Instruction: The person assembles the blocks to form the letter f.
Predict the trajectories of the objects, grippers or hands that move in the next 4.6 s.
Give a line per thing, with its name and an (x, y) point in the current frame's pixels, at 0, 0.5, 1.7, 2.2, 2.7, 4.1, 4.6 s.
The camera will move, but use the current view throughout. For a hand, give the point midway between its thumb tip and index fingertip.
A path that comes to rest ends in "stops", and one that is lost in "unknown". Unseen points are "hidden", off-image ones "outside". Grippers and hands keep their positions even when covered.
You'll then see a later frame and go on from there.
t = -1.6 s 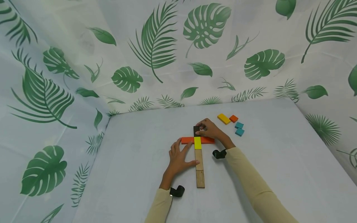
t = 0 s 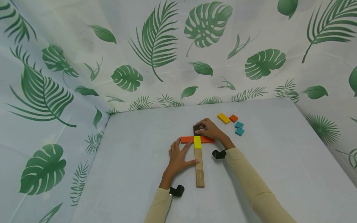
golden yellow rectangular block: (224, 118) (224, 118) (224, 118) (224, 118) (224, 118) (205, 121) (201, 120)
right hand: (202, 129) (202, 128) (203, 127) (203, 128) (216, 119) (213, 120) (209, 117)

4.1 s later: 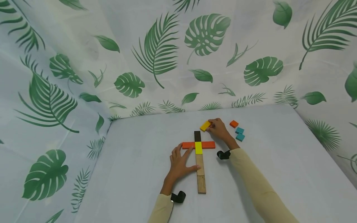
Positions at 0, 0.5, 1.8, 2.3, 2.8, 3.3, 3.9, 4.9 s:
right hand: (214, 125) (210, 122) (207, 124) (207, 124) (208, 124) (208, 124) (209, 124) (239, 126)

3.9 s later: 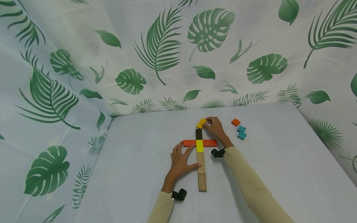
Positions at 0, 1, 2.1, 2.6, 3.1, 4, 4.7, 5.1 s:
small orange square block: (236, 122) (233, 121) (211, 118) stops
right hand: (210, 122) (241, 124) (218, 118) (216, 117) (216, 117) (216, 117) (216, 117) (222, 115)

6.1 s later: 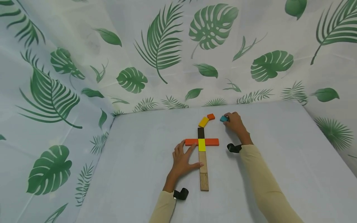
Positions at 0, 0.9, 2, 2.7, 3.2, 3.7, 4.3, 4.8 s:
small teal square block: (224, 119) (218, 115) stops
small teal square block: (245, 134) (245, 134) (245, 134) (245, 134) (245, 134) (241, 129) (236, 123) (229, 120)
right hand: (230, 119) (225, 115) (225, 115) (225, 115) (228, 115) (247, 132) (243, 124) (236, 120)

